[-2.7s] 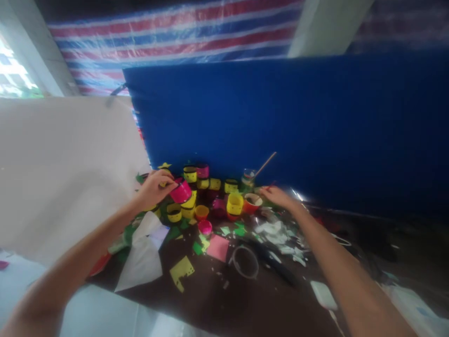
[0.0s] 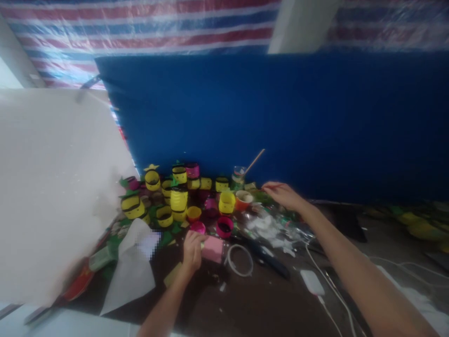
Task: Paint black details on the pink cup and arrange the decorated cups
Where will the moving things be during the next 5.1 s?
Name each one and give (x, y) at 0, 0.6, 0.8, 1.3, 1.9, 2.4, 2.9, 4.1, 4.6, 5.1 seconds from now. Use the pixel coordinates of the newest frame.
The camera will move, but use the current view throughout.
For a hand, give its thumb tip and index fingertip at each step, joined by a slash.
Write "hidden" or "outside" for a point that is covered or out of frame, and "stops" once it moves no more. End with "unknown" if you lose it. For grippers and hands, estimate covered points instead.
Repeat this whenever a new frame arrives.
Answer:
thin red paintbrush: (271, 186) (264, 195) (258, 206) hidden hidden hidden hidden hidden hidden hidden
plain yellow ribbed cup: (227, 202) (227, 202) (227, 202) (227, 202) (228, 204) (240, 203) (230, 205) stops
left hand: (198, 241)/(208, 240) (199, 240)/(209, 239) (201, 240)/(209, 239) (180, 234)/(186, 229) (205, 202)/(206, 199) (216, 196)/(216, 191) (210, 194)/(212, 191) (224, 199)/(221, 197) (206, 208)/(208, 204) (175, 222)/(179, 215)
right hand: (264, 187)/(261, 191) (253, 194)/(254, 200) (253, 205)/(257, 212) (232, 206)/(229, 203) (232, 206)/(231, 209) (242, 204)/(241, 206) (233, 206)/(230, 208) (227, 187)/(224, 186) (215, 185)/(214, 181) (194, 170)/(191, 165)

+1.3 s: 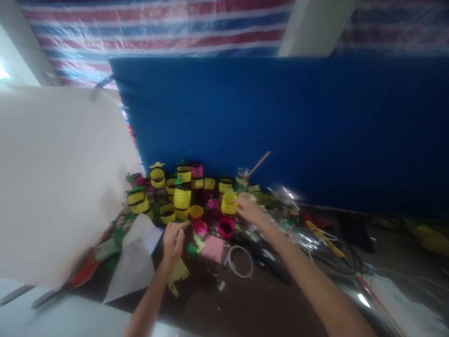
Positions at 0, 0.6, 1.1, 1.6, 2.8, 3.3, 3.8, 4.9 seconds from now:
plain yellow ribbed cup: (229, 203) (231, 205) (243, 205) (233, 206) stops
left hand: (182, 232)/(188, 227) (208, 202)/(209, 198) (219, 197)/(219, 192) (213, 195)/(215, 191) (227, 200)/(224, 198) (209, 208)/(211, 204) (178, 220)/(182, 213) (200, 176)/(202, 181)
right hand: (235, 207)/(232, 204) (234, 208)/(234, 210) (245, 206)/(244, 208) (236, 207)/(233, 210) (230, 189)/(228, 188) (219, 185)/(218, 181) (198, 170)/(196, 165) (214, 170)/(217, 162)

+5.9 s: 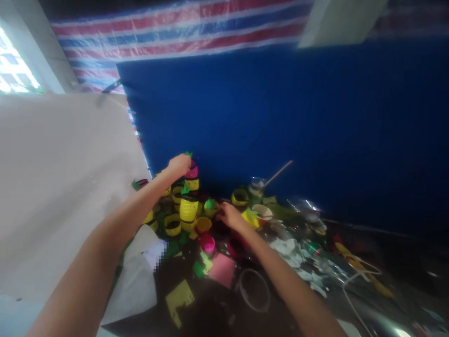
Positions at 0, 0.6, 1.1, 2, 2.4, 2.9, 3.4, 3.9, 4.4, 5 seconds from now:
yellow pineapple cup with green leaves: (211, 207) (219, 197) (232, 193) (254, 207) (255, 208) (251, 206) (239, 212) (227, 211) stops
left hand: (190, 171)/(189, 172) (192, 174)/(188, 173) (203, 185)/(203, 180) (220, 227)/(229, 205) (224, 224)/(230, 207) (220, 229)/(227, 220) (223, 227)/(229, 223) (205, 218)/(212, 207) (209, 215)/(209, 201) (208, 207)/(211, 189)

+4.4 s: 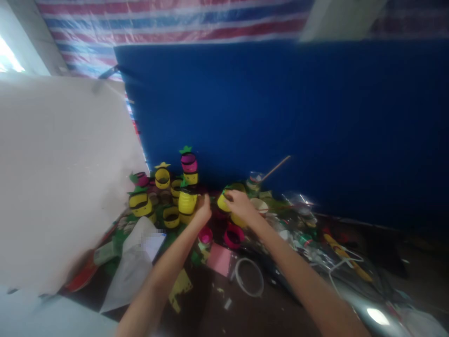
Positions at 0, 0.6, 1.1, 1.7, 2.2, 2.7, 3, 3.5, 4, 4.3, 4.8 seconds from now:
yellow pineapple cup with green leaves: (225, 201) (226, 202) (223, 200) (224, 202) (226, 202) (232, 197) (259, 184) (290, 179) (361, 176) (253, 192) (234, 194)
yellow pineapple cup with green leaves: (208, 197) (211, 192) (199, 192) (201, 195) (210, 198) (226, 204) (237, 205) (232, 199) (228, 199) (227, 201) (224, 202)
left hand: (208, 207)/(207, 194) (207, 199)/(211, 182) (202, 198)/(194, 183) (201, 198)/(190, 187) (204, 193)/(198, 190) (221, 186)/(218, 186) (239, 216)/(236, 190) (236, 209)/(226, 182) (229, 205)/(220, 184) (229, 209)/(223, 189) (229, 208)/(222, 190)
right hand: (226, 199)/(224, 200) (234, 199)/(229, 198) (226, 198)/(223, 201) (222, 203)/(224, 205) (233, 196)/(228, 193) (243, 198)/(239, 199) (270, 193)/(268, 192) (302, 191)/(303, 189) (363, 191)/(366, 189) (263, 197)/(261, 197) (242, 197)/(240, 196)

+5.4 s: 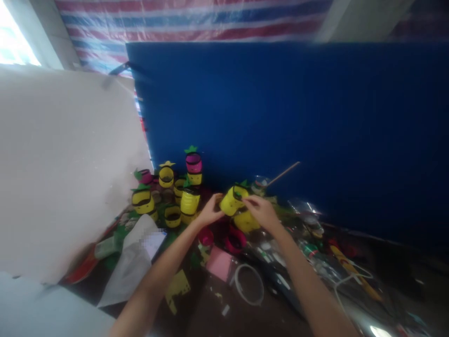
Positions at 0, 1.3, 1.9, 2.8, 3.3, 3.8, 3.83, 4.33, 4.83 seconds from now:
yellow pineapple cup with green leaves: (234, 198) (249, 214) (204, 289) stops
yellow pineapple cup with green leaves: (227, 206) (201, 192) (190, 217) (176, 249) stops
left hand: (226, 213)/(223, 195) (210, 208)/(194, 182) unknown
right hand: (244, 200)/(241, 201) (263, 223)/(262, 221) (220, 305)/(210, 295) (248, 217)/(257, 214) (214, 197)/(216, 192) unknown

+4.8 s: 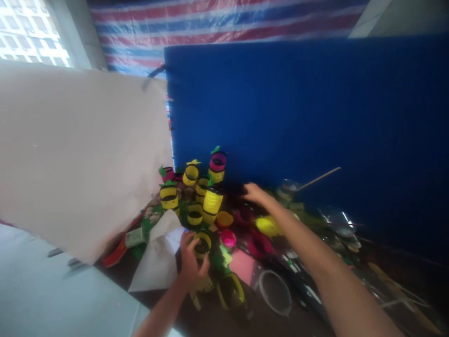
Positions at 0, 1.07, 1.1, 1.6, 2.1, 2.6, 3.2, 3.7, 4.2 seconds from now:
dark pink cup: (240, 192) (229, 189) (229, 189) (243, 185) (246, 188) stops
magenta ribbed cup: (243, 216) (243, 216) (243, 216) (243, 216) (243, 216) (243, 216) (252, 173) (252, 176) (252, 177)

